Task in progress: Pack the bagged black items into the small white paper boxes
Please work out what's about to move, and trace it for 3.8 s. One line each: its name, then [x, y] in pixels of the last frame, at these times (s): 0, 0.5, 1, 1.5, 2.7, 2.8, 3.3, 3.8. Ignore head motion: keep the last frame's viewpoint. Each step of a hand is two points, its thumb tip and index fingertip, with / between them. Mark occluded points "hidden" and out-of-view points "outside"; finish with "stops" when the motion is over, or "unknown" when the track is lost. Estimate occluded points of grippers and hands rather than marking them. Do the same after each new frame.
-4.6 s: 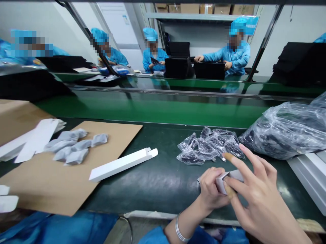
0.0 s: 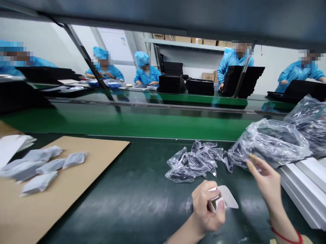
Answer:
long white paper box: [218, 199] [215, 198] [213, 198] [214, 198] [213, 194] [215, 191] [213, 199] [216, 199]
left hand: [220, 201]/[219, 195] [235, 210]/[224, 191] [239, 209]/[226, 185] [231, 207]/[218, 183] [221, 199]/[210, 180] [222, 198]/[208, 180] [225, 203]/[212, 188] [223, 198]/[217, 185]

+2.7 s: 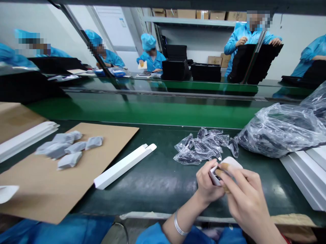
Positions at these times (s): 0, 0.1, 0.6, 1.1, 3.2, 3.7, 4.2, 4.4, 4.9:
long white paper box: [219, 174] [222, 171] [220, 178] [222, 178] [314, 180] hidden hidden hidden hidden
long white paper box: [125, 166] [125, 166] [125, 166] [125, 166] hidden [230, 164] [228, 172] [226, 175] [223, 171]
black item in clear bag: [233, 146] [233, 146] [233, 146] [233, 146] [233, 146] [238, 151] [246, 187] [244, 177] [224, 175]
left hand: [227, 179]/[216, 162] [228, 178]/[214, 161] [230, 182]/[218, 169] [229, 178]/[223, 166] unknown
right hand: [230, 181]/[218, 172] [229, 183]/[220, 175] [225, 183]/[218, 176] [229, 183]/[222, 176] [302, 175]/[299, 166] [236, 149]/[237, 149] [268, 208]/[270, 201] [265, 208]/[255, 195] [237, 180]/[225, 183]

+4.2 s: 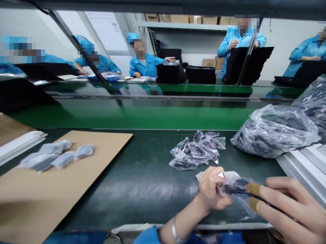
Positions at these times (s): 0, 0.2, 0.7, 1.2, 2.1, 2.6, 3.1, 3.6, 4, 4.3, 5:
long white paper box: [218, 182] [217, 184] [214, 181] [211, 183] [217, 175] [219, 190] [215, 173] [220, 175] [218, 170] [214, 174] [216, 174]
black item in clear bag: [241, 192] [238, 183] [218, 182] [220, 182] hidden hidden hidden hidden hidden hidden hidden
left hand: [231, 190]/[226, 182] [228, 189]/[226, 181] [228, 189]/[215, 171] [227, 194]/[215, 173] [228, 177]/[214, 161] [232, 194]/[224, 174] [225, 173]/[211, 161] [233, 177]/[221, 167] [228, 174]/[224, 172] [224, 178]/[208, 166] [226, 176]/[212, 167]
right hand: [264, 214]/[265, 206] [260, 215]/[250, 201] [230, 187]/[219, 189] [226, 191]/[223, 191] [216, 177]/[218, 179] [220, 192]/[217, 181] [219, 186]/[215, 183] [228, 171]/[230, 172] [235, 174]/[224, 168] [220, 180]/[212, 175] [225, 183]/[221, 178]

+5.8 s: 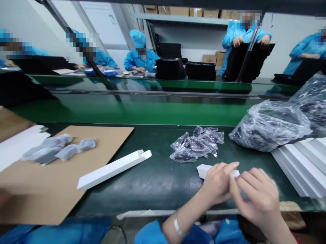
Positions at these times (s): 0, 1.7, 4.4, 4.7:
long white paper box: [216, 173] [292, 169] hidden hidden
long white paper box: [114, 169] hidden [218, 171] [215, 171]
black item in clear bag: hidden hidden [243, 170] [219, 171]

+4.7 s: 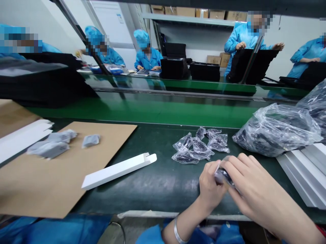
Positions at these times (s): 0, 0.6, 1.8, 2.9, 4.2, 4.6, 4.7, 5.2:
long white paper box: [219, 175] [218, 171] [220, 172] [217, 176] [227, 192] outside outside [310, 176]
long white paper box: [119, 171] [119, 171] [119, 171] [119, 171] [119, 171] [143, 167] [146, 166] [166, 163]
black item in clear bag: [225, 176] [215, 173] hidden hidden hidden hidden hidden hidden
left hand: [224, 175]/[220, 163] [223, 177]/[210, 168] [222, 181]/[214, 172] [224, 179]/[211, 166] [217, 218]/[214, 203] unknown
right hand: [229, 178]/[223, 176] [215, 173]/[214, 167] [224, 179]/[217, 176] [228, 181]/[219, 176] [240, 206]/[226, 184] outside unknown

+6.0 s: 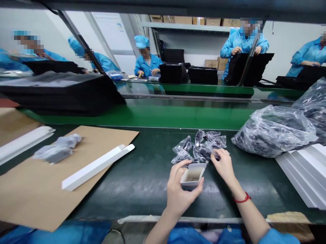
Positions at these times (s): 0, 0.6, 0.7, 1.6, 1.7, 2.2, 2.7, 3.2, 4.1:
long white paper box: [192, 176] [213, 158] [213, 157] [201, 166] [201, 167] [199, 169] [201, 169] [202, 171] [202, 173]
black item in clear bag: [208, 152] [233, 161] [232, 165] [236, 170] [237, 171] [229, 168] [218, 161] [208, 164] [206, 172]
left hand: [199, 177]/[192, 171] [222, 166]/[213, 160] [221, 166]/[213, 160] [215, 171]/[210, 168] [215, 172]/[212, 168] [216, 175]/[218, 170] [217, 173]/[208, 168] unknown
right hand: [209, 153]/[212, 151] [241, 161]/[246, 148] [238, 166]/[236, 158] unknown

